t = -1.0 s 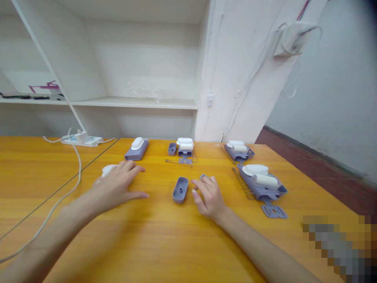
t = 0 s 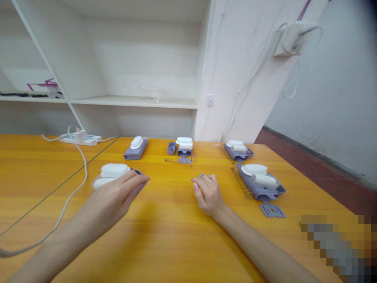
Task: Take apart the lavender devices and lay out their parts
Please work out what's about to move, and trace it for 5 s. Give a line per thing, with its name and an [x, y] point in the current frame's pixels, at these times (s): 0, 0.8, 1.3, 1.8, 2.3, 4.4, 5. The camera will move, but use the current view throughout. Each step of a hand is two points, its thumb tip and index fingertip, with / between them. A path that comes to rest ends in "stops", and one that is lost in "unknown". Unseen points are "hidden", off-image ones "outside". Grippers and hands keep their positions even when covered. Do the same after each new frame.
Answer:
lavender oval end cap: [137, 174] [85, 190] [88, 187] stops
long wire spring: [178, 163] [178, 163] [178, 163] [183, 165] [146, 172] [142, 192] [135, 173]
flat lavender slotted plate: [203, 175] [202, 176] [203, 176] hidden hidden [98, 220] [98, 220]
left hand: [141, 187]/[148, 181] [98, 170]/[104, 165] [155, 157]/[158, 152] [176, 169]/[182, 162] [143, 179]/[149, 175] [127, 248]/[131, 212] [156, 196]/[153, 187]

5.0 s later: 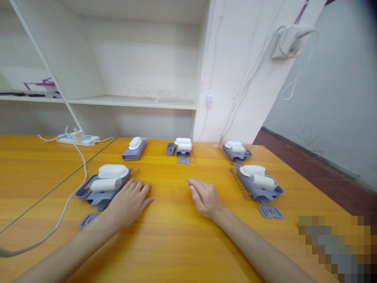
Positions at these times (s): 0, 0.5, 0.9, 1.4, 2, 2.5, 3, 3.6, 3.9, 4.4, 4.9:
long wire spring: [133, 175] [133, 174] [126, 188] stops
lavender device body: [134, 150] [134, 150] [134, 150] [143, 156] [155, 164] [182, 200] [188, 180] [189, 177] [182, 169] [184, 174] [183, 179]
white oval brush: [135, 142] [135, 142] [135, 142] [144, 148] [154, 156] [184, 193] [186, 173] [186, 170] [180, 164] [182, 170] [182, 174]
white lint roller: hidden hidden hidden hidden hidden hidden hidden [201, 177] [197, 167] [200, 173] [200, 181]
clear plastic roller cover: hidden hidden hidden hidden hidden [202, 190] [200, 184] [204, 178] [207, 174] [206, 178] [205, 182]
left hand: [154, 197]/[151, 189] [148, 188]/[152, 183] [153, 155]/[150, 154] unknown
right hand: [192, 190]/[186, 182] [192, 190]/[186, 182] [192, 190]/[186, 183] [192, 190]/[185, 183] [193, 190]/[187, 183] [205, 181]/[198, 174] [191, 190]/[192, 170] [197, 188]/[197, 168] [199, 180]/[203, 165] [194, 186]/[200, 165] [192, 192]/[199, 174]

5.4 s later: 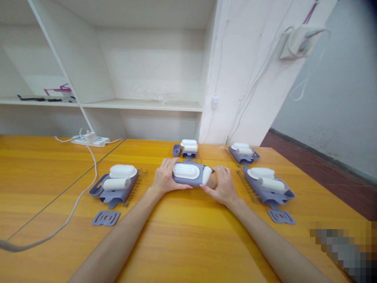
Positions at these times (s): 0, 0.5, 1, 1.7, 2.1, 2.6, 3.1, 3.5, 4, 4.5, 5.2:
lavender device body: [188, 175] [187, 171] [189, 172] [187, 170] [191, 178] [191, 175] [191, 175] [192, 175] [192, 174] [192, 173] [198, 167]
white oval brush: [187, 171] [185, 169] [186, 170] [185, 168] [188, 174] [189, 174] [187, 172] [189, 172] [188, 171] [188, 170] [176, 164]
white lint roller: [206, 175] [213, 171] [210, 177] [208, 173] [209, 172] [211, 169] stops
left hand: [189, 186]/[180, 159] [189, 183]/[178, 157] [190, 183]/[179, 157] [189, 182]/[178, 156] [190, 189]/[185, 161] [199, 180]/[186, 161] [194, 174]/[185, 162] [195, 174]/[188, 165] [195, 175]/[186, 163] [195, 174]/[183, 163] [185, 167]/[171, 158]
right hand: [202, 183]/[209, 172] [212, 172]/[217, 164] [207, 174]/[207, 172] [203, 182]/[208, 163] [197, 190]/[203, 167] [197, 188]/[200, 169] [195, 189]/[199, 170] [195, 188]/[200, 169] [196, 188]/[200, 169] [197, 186]/[202, 168] [202, 181]/[211, 165]

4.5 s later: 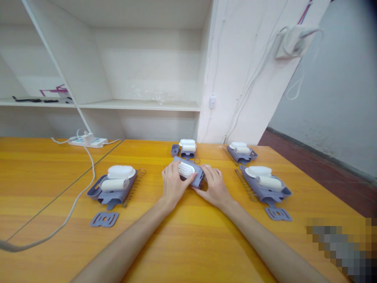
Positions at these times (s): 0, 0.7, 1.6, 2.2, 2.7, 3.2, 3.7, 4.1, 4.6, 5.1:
lavender device body: [190, 172] [196, 166] [204, 181] [206, 188] [194, 175] [189, 169] stops
white oval brush: [186, 170] [175, 164] [183, 170] [191, 167] stops
left hand: [194, 174]/[181, 162] [183, 167]/[169, 158] [188, 172]/[181, 166] [197, 183]/[199, 178] [191, 169]/[193, 168] [188, 167]/[182, 162] [186, 166]/[173, 156] [186, 166]/[174, 155] [184, 165]/[173, 157] [184, 164]/[176, 158]
right hand: [195, 186]/[200, 167] [200, 180]/[210, 164] [214, 186]/[221, 166] [223, 182]/[225, 162] [205, 180]/[208, 164] [196, 182]/[197, 164] [196, 183]/[197, 163] [195, 183]/[197, 166] [194, 182]/[192, 177] [194, 180]/[194, 183]

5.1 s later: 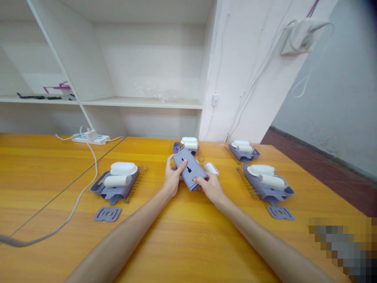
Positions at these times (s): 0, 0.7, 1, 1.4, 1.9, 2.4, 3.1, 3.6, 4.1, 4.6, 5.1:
lavender device body: [190, 169] [189, 173] [188, 174] [188, 174] [187, 176] [179, 167] [169, 157] [167, 164] [168, 171] [170, 170] [174, 173]
lavender oval end cap: hidden hidden hidden hidden hidden [196, 194] [201, 176] [210, 171] [204, 172] stops
long wire spring: hidden hidden hidden hidden hidden [190, 183] [199, 161] [224, 156] [206, 152] [204, 152] [202, 152]
flat lavender slotted plate: hidden hidden hidden hidden hidden hidden hidden [238, 147] [212, 137] [207, 135] [203, 136]
left hand: [186, 162]/[178, 156] [178, 157]/[180, 157] [175, 155]/[181, 157] [184, 161]/[182, 157] [184, 160]/[180, 158] [178, 155]/[175, 155] [161, 146]/[160, 151] [167, 150]/[161, 153] [171, 158]/[161, 158] [175, 158]/[165, 160] [186, 154]/[183, 152]
right hand: [196, 178]/[196, 181] [195, 186]/[197, 182] [195, 187]/[200, 184] [193, 187]/[198, 185] [190, 186]/[193, 190] [194, 198]/[195, 193] [200, 179]/[201, 173] [207, 173]/[210, 168] [203, 175]/[206, 168] [201, 176]/[205, 166] [200, 176]/[205, 166]

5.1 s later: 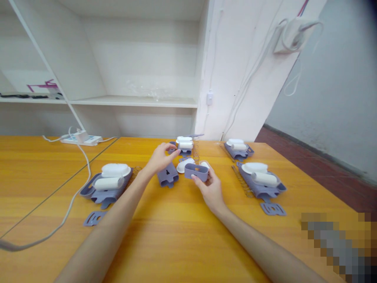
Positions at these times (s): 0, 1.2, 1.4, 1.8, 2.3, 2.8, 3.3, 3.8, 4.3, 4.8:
lavender oval end cap: [196, 172] [193, 179] [192, 179] stops
long wire spring: [196, 152] [175, 145] [186, 141] [192, 154] [190, 160] [189, 159] [186, 162] [185, 164] [189, 165] [194, 166]
flat lavender slotted plate: [197, 135] [163, 133] [196, 128] [203, 159] [203, 174] [205, 170] [205, 172] [204, 174] [202, 180] [205, 184]
left hand: [180, 155]/[178, 152] [186, 147]/[184, 151] [182, 144]/[179, 147] [179, 146]/[179, 149] [182, 156]/[182, 154] [179, 145]/[174, 153] [171, 146]/[168, 153] [175, 148]/[170, 157] [185, 152]/[181, 161] [188, 154]/[181, 160]
right hand: [194, 176]/[199, 165] [191, 179]/[195, 177] [188, 181]/[193, 178] [191, 177]/[199, 167] [207, 172]/[205, 163] [205, 175]/[207, 163] [201, 173]/[204, 161] [202, 175]/[203, 162] [193, 181]/[196, 167] [199, 178]/[200, 170]

